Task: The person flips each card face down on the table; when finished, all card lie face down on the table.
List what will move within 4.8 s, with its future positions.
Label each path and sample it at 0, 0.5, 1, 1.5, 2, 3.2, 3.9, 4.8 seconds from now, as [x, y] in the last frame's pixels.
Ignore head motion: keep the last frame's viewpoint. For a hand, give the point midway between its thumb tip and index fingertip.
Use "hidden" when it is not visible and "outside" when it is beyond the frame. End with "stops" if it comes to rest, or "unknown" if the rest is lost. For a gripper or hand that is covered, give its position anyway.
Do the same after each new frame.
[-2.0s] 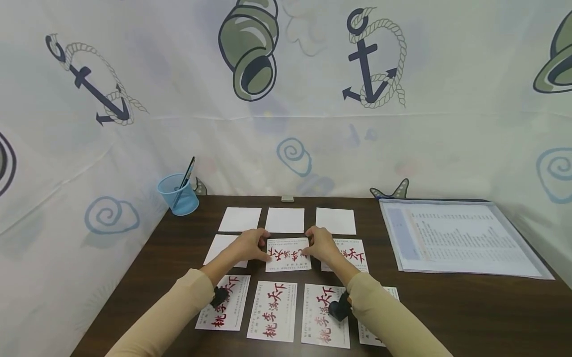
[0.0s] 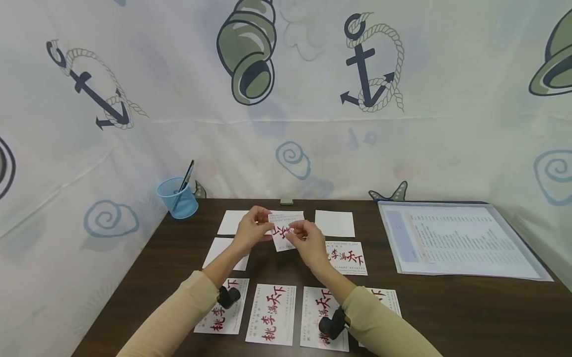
white card with red calligraphy: [285, 232] [284, 219] [282, 216] [280, 234] [278, 256] [277, 260] stops
white card with red calligraphy: [342, 258] [342, 258] [342, 258] [342, 258] [342, 258] [342, 258] [342, 258] [339, 270]
left hand: [265, 219] [271, 211] [258, 215] [254, 232] [252, 253] [252, 257] [259, 249] [308, 259]
right hand: [282, 230] [276, 229] [294, 221] [293, 234] [290, 257] [291, 262] [297, 250] [347, 260]

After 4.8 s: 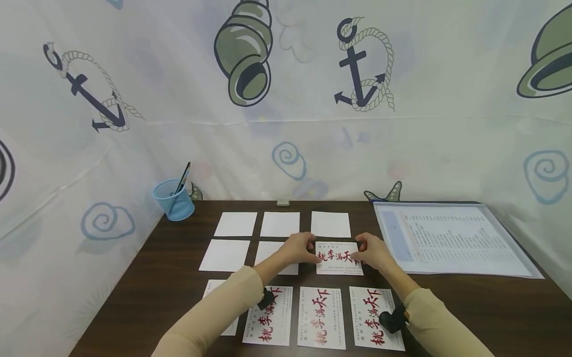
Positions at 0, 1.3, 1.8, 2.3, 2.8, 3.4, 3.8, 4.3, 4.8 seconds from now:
white card with red calligraphy: [339, 258] [341, 252] [339, 252] [330, 237] [329, 220] [328, 216] [331, 221] [335, 245] [336, 252]
left hand: [310, 249] [314, 246] [313, 237] [305, 224] [310, 215] [299, 214] [303, 222] [307, 245] [308, 252]
right hand: [347, 247] [351, 240] [349, 237] [331, 231] [316, 233] [342, 219] [345, 222] [347, 245] [348, 252]

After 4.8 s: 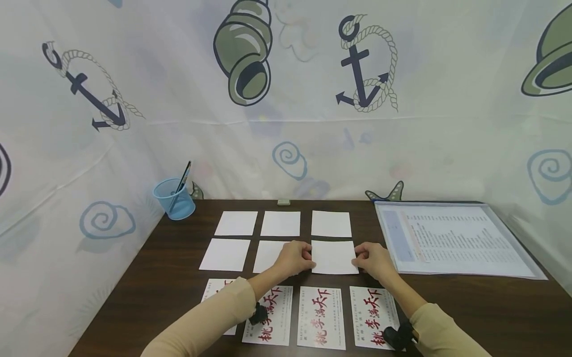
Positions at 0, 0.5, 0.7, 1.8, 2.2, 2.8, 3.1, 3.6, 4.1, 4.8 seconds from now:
left hand: [306, 256] [306, 256] [305, 256] [245, 259] [211, 281] [206, 288] [207, 289] [206, 291] [206, 290] [205, 282]
right hand: [347, 257] [348, 259] [347, 260] [278, 262] [235, 284] [234, 286] [234, 287] [235, 289] [235, 289] [236, 283]

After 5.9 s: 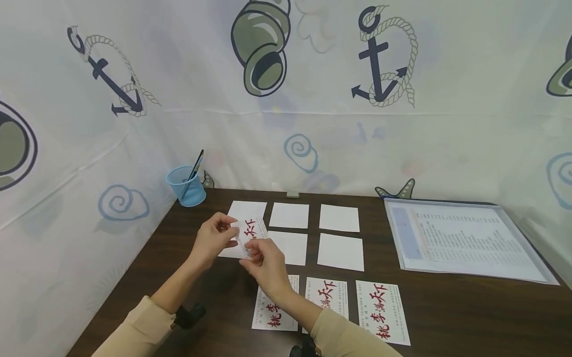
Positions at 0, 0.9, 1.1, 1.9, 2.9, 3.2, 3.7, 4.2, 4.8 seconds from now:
white card with red calligraphy: [250, 238] [250, 236] [250, 232] [224, 283] [223, 289] stops
left hand: [230, 226] [230, 222] [228, 229] [204, 277] [204, 282] [204, 282] [234, 274] [259, 287] [259, 288]
right hand: [236, 254] [259, 236] [261, 235] [237, 286] [232, 301] [233, 292] [267, 273] [286, 281] [287, 283]

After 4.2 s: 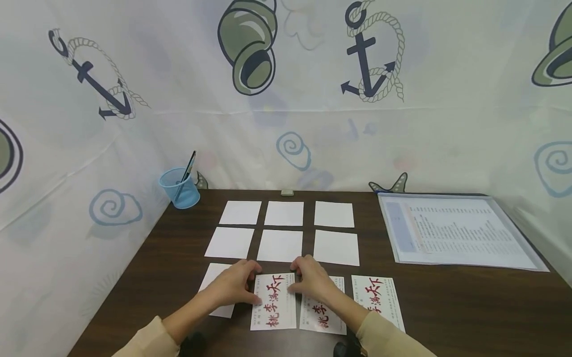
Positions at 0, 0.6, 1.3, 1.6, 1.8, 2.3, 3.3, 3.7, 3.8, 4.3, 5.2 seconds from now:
white card with red calligraphy: [273, 301] [274, 301] [274, 300] [274, 299] [274, 295] [277, 272] [276, 256] [278, 242] [278, 241] [270, 246] [268, 274]
left hand: [255, 287] [255, 288] [255, 286] [255, 285] [254, 276] [258, 249] [255, 238] [256, 232] [256, 232] [252, 230] [247, 270]
right hand: [282, 279] [283, 282] [283, 280] [282, 277] [283, 270] [286, 254] [274, 250] [262, 259] [263, 258] [276, 245] [280, 274]

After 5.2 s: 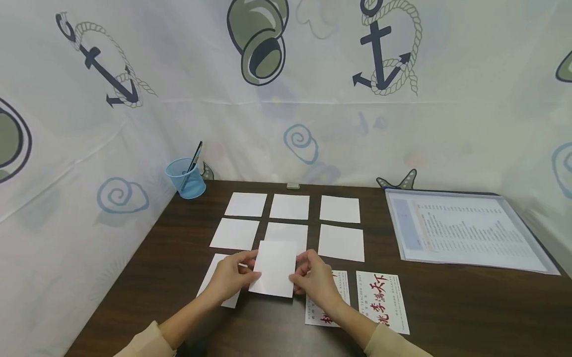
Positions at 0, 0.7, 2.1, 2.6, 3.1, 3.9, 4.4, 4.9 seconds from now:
white card with red calligraphy: [273, 268] [272, 289] stops
white card with red calligraphy: [327, 297] [327, 297] [327, 297] [327, 297] [332, 297] [332, 297] [333, 288] [333, 271]
left hand: [252, 262] [250, 284] [297, 274] [307, 281] [308, 282] [309, 281] [313, 268] [314, 249]
right hand: [286, 268] [286, 287] [334, 270] [337, 279] [339, 280] [340, 279] [342, 267] [340, 256]

